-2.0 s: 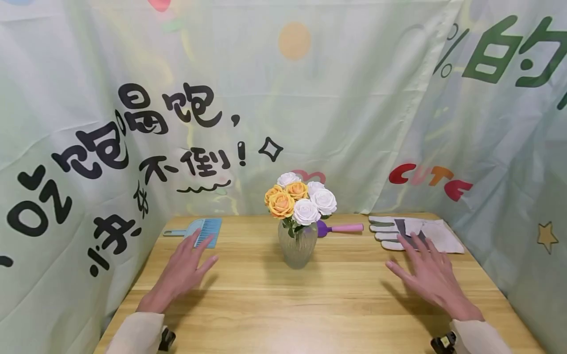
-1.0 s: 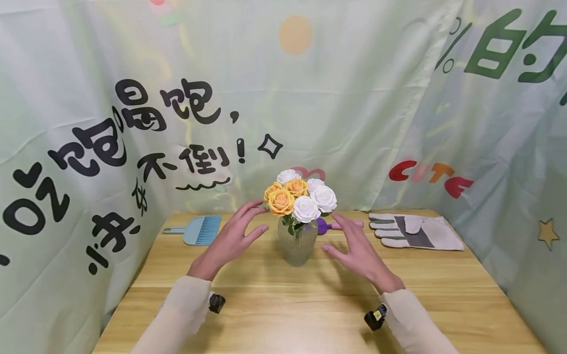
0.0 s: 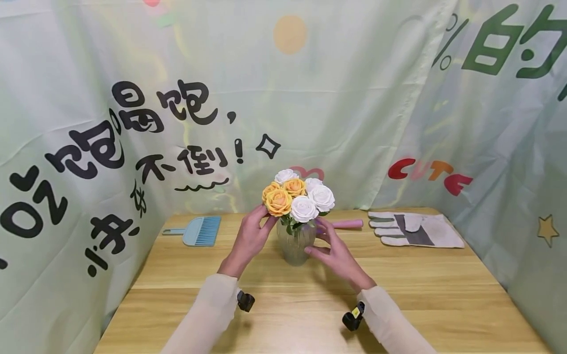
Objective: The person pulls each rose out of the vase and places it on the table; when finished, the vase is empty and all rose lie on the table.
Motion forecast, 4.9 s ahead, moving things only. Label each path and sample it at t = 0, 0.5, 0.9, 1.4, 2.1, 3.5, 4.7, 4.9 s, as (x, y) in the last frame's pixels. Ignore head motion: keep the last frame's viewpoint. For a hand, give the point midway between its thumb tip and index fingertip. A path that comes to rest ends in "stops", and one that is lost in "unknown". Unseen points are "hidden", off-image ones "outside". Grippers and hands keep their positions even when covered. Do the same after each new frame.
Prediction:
yellow rose: (278, 202) (276, 198) (268, 195) (264, 190) (278, 200) (282, 197) (253, 182) (249, 181)
left hand: (284, 210) (278, 199) (275, 198) (273, 194) (284, 208) (287, 214) (279, 202) (275, 198)

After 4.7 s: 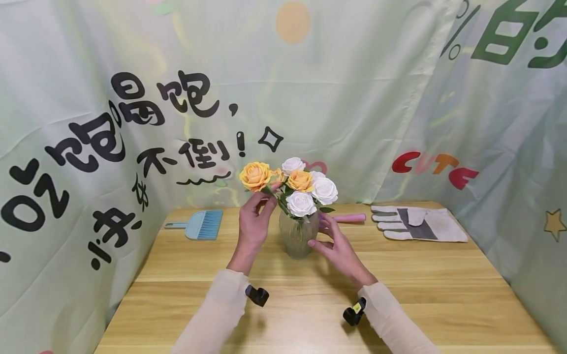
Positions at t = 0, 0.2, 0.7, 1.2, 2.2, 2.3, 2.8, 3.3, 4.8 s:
yellow rose: (255, 176) (251, 176) (212, 143) (165, 126) (152, 223) (156, 229) (165, 246) stops
left hand: (282, 196) (278, 193) (248, 170) (205, 162) (164, 254) (165, 260) (170, 272) (172, 271) (257, 216)

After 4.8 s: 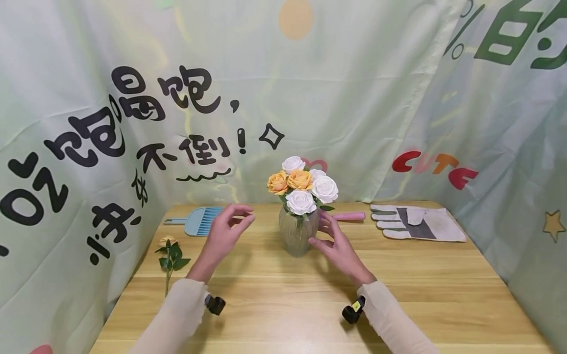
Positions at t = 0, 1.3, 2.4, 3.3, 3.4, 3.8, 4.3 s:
yellow rose: (278, 183) (264, 167) (178, 149) (197, 236) (198, 240) (199, 246) (201, 247)
left hand: (257, 214) (281, 186) (203, 171) (206, 257) (207, 260) (212, 265) (214, 266)

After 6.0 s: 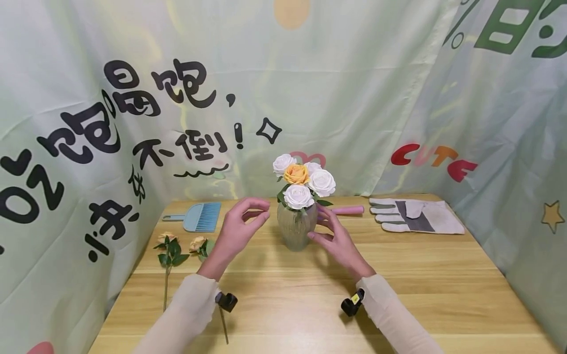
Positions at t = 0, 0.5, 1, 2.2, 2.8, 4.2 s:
white rose: (299, 197) (307, 194) (306, 195) (291, 183) (276, 174) (231, 195)
left hand: (273, 211) (298, 210) (300, 215) (298, 201) (286, 191) (246, 213)

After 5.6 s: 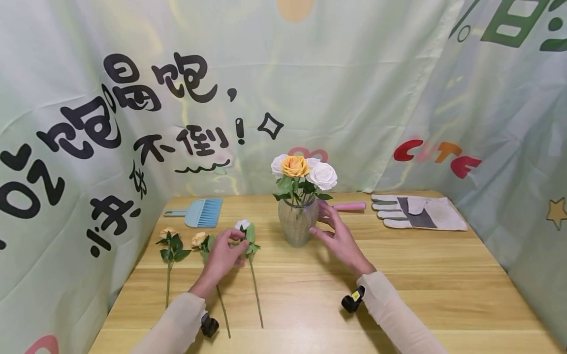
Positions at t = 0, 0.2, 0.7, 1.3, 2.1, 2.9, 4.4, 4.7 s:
white rose: (323, 176) (323, 176) (323, 176) (323, 176) (323, 176) (325, 166) (424, 146) (375, 185)
left hand: (251, 241) (249, 232) (272, 214) (290, 209) stops
right hand: (320, 215) (320, 215) (320, 215) (320, 215) (336, 198) (319, 189) (412, 167) (376, 204)

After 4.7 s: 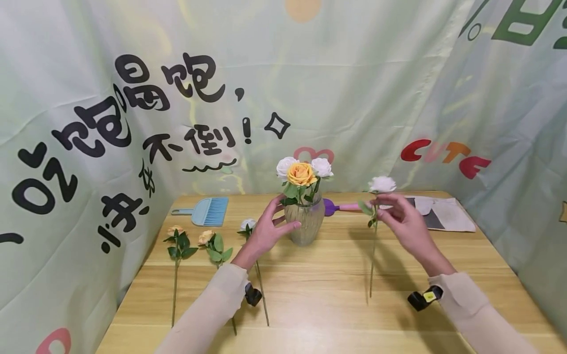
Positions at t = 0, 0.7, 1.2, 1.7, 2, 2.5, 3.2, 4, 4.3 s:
white rose: (382, 185) (341, 220) (335, 225) stops
white rose: (322, 167) (322, 167) (322, 167) (322, 167) (322, 167) (319, 167) (311, 164) (329, 153) (337, 141)
right hand: (383, 204) (346, 240) (341, 244) (348, 228) (350, 200) (324, 191) (315, 192) (327, 180) (333, 169)

